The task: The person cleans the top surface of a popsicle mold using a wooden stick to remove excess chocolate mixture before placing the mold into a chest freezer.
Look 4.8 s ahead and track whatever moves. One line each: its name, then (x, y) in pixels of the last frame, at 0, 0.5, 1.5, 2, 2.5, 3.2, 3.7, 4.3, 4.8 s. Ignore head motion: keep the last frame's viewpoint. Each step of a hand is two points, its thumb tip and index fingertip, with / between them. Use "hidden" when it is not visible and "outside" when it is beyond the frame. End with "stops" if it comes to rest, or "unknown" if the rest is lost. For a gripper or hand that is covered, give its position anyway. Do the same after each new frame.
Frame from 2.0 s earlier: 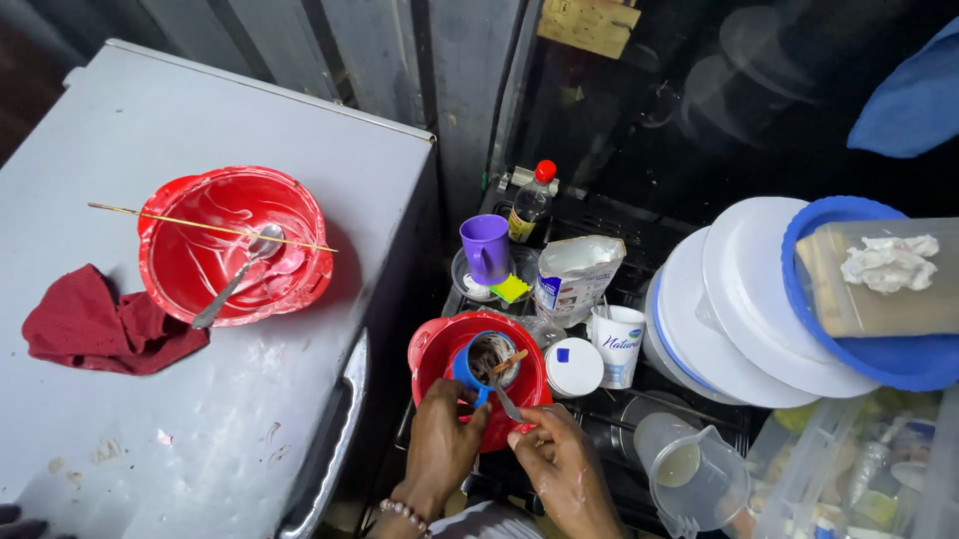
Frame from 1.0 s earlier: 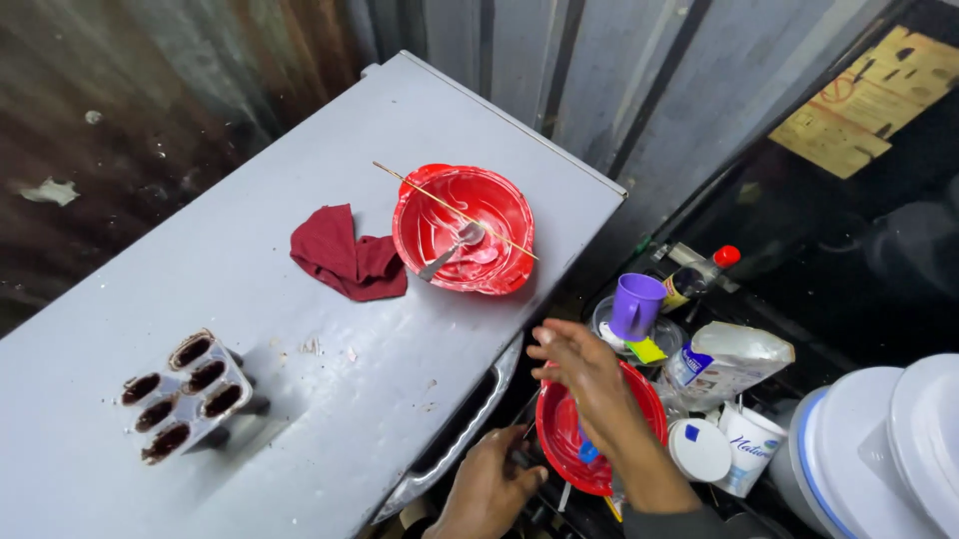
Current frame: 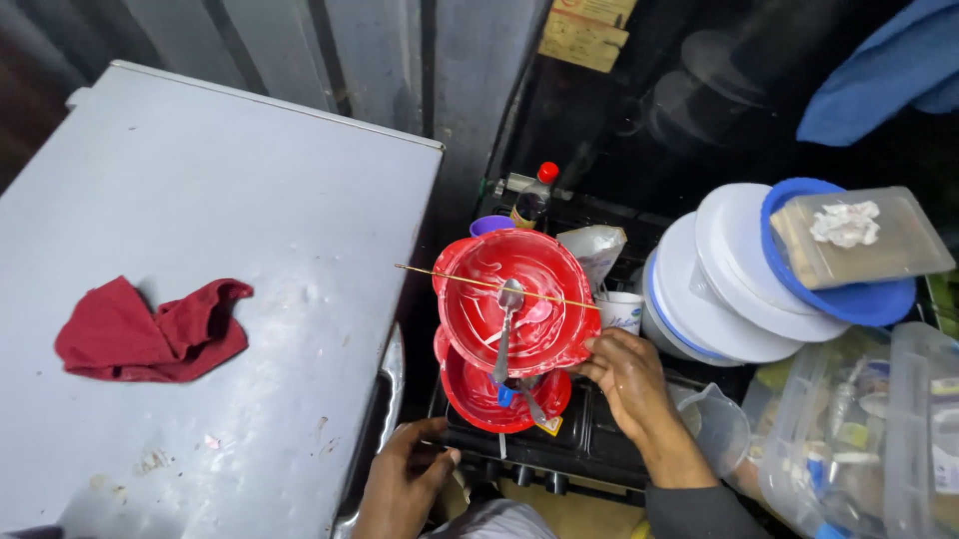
red bowl with pink cream, spoon and skewer: (515, 301) (535, 335) stops
dark red cloth: (150, 334) (150, 334) (150, 334) (150, 334) (150, 334) (150, 334) (150, 334) (203, 352) outside
left hand: (455, 456)/(449, 428) (485, 423)/(466, 384) (481, 370)/(457, 354) (462, 369)/(445, 358) (468, 366)/(453, 356) (433, 399)/(405, 381) (316, 492)/(271, 466) outside outside
right hand: (588, 341)/(589, 347) (602, 376)/(596, 382) (616, 230)/(631, 225) (618, 231)/(610, 231) (619, 230)/(611, 223) (616, 232)/(615, 208) (219, 407)/(216, 346) (213, 350)/(238, 363) (257, 507)/(272, 485)

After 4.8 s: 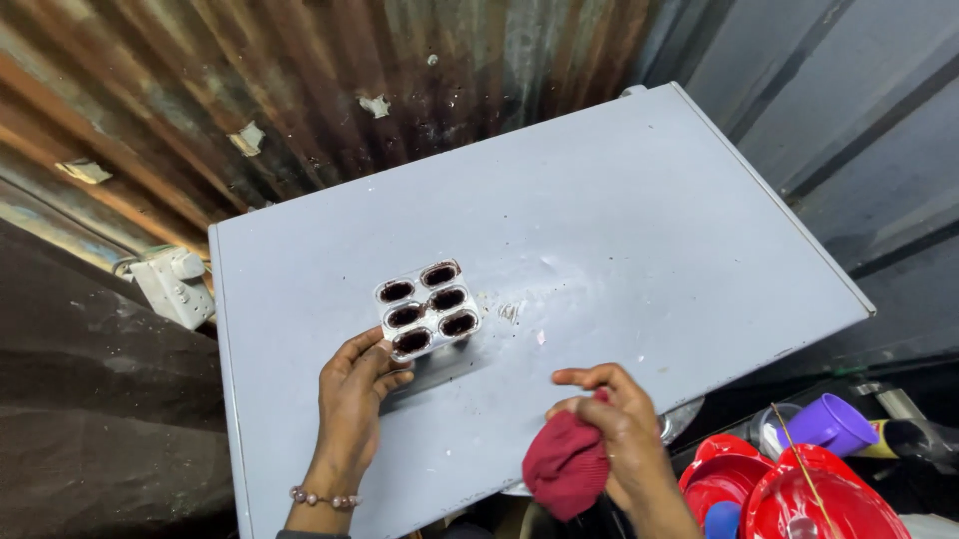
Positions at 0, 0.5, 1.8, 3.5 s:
dark red cloth: (566, 461) (480, 474) outside (584, 472)
clear popsicle mold lined with chocolate: (427, 311) (462, 340) (797, 500) (574, 385)
chest freezer lid: (517, 299) (517, 299) (533, 294) (463, 100)
left hand: (385, 340)/(388, 330) (446, 392)/(428, 372) (589, 520)/(618, 465) (389, 113)/(437, 89)
right hand: (577, 400)/(602, 400) (485, 390)/(483, 386) outside (603, 411)/(602, 405)

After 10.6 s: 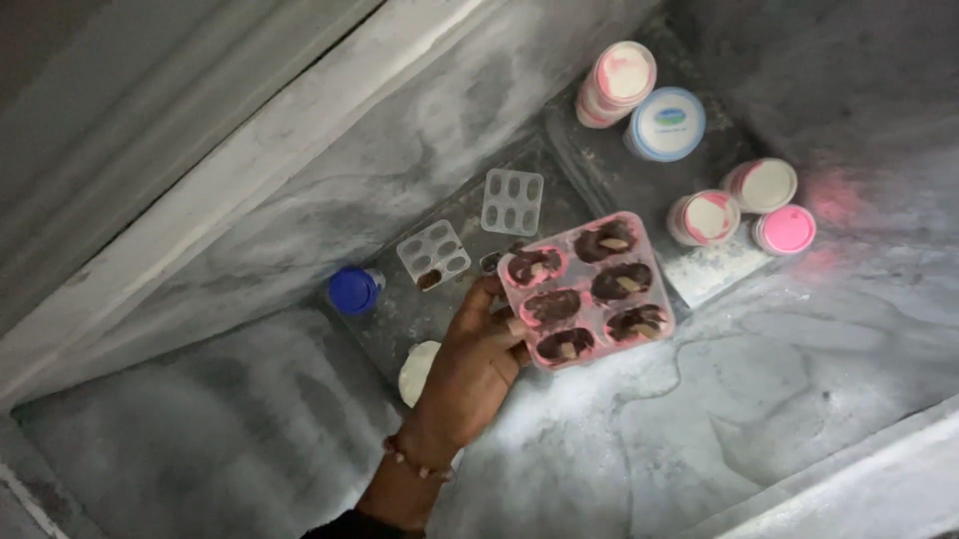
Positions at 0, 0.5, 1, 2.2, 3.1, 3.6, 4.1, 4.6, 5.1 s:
pink filled popsicle mold with sticks: (586, 292) (634, 300) (669, 322) outside hidden hidden hidden hidden hidden
left hand: (529, 313)/(521, 296) (556, 350)/(557, 309) (567, 392)/(584, 306) outside unknown

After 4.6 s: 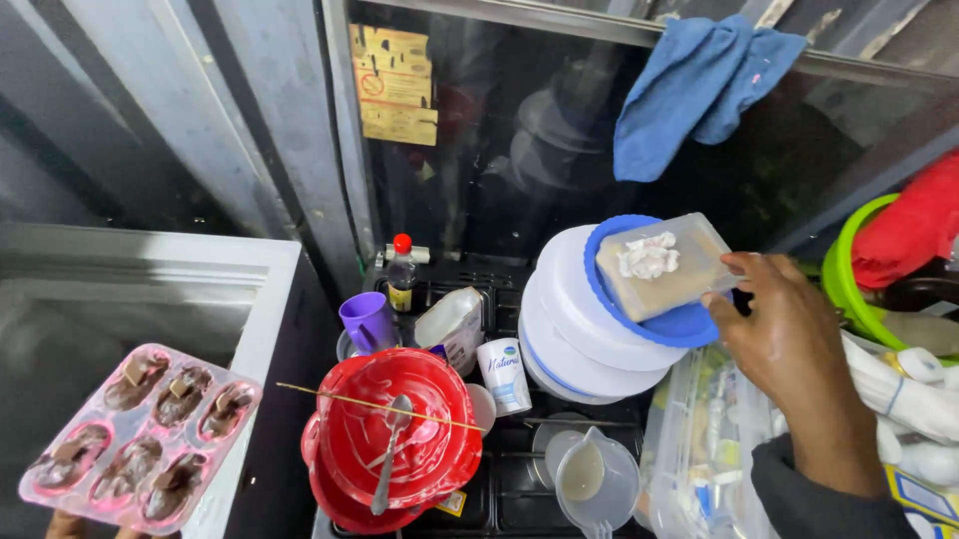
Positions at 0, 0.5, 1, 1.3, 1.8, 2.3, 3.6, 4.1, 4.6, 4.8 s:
pink filled popsicle mold with sticks: (142, 437) (142, 449) (139, 461) (133, 458) (137, 454) (117, 483) outside outside outside outside
translucent rectangular box lid: (670, 265) (679, 262) (693, 244) (688, 245) hidden hidden hidden hidden hidden hidden
wooden popsicle stick: hidden hidden hidden hidden hidden (389, 385) outside outside outside outside
left hand: (154, 486)/(137, 419) outside/(89, 477) outside/(71, 495) outside/(63, 503) outside/(78, 508) outside outside outside outside outside
right hand: (727, 292)/(729, 258) (689, 309)/(728, 284) (707, 272)/(739, 267) (687, 275)/(678, 272) unknown

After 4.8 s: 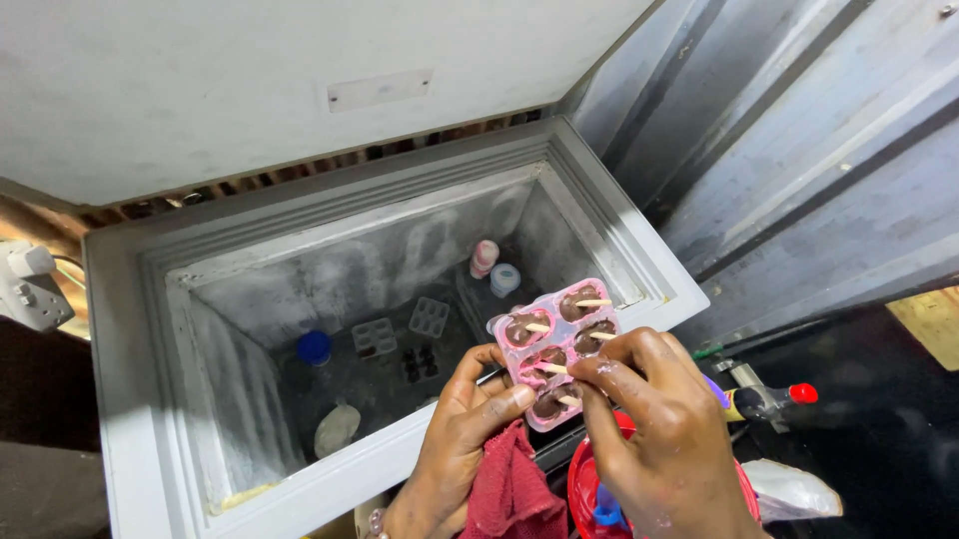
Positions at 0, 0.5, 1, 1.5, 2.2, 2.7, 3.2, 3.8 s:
dark red cloth: (509, 488) (513, 482) (514, 481) (510, 483) (500, 476) (499, 474) (500, 471) (489, 471)
pink filled popsicle mold with sticks: (559, 350) (557, 348) (559, 347) (556, 347) (550, 327) (551, 329) (551, 328) (539, 330)
wooden popsicle stick: (554, 368) (558, 366) (551, 364) (547, 363) (548, 345) (549, 347) (551, 342) (538, 334)
left hand: (530, 394)/(515, 370) (530, 385)/(514, 364) (530, 386)/(519, 358) (526, 392)/(515, 362) (515, 396)/(506, 356) (513, 397)/(506, 355) (514, 397)/(506, 355) (501, 395)/(496, 353)
right hand: (582, 380)/(569, 373) (587, 379)/(577, 365) (575, 376)/(560, 363) (573, 371)/(557, 364) (556, 433)/(542, 366) (554, 434)/(539, 393) (548, 429)/(537, 393) (539, 419)/(519, 369)

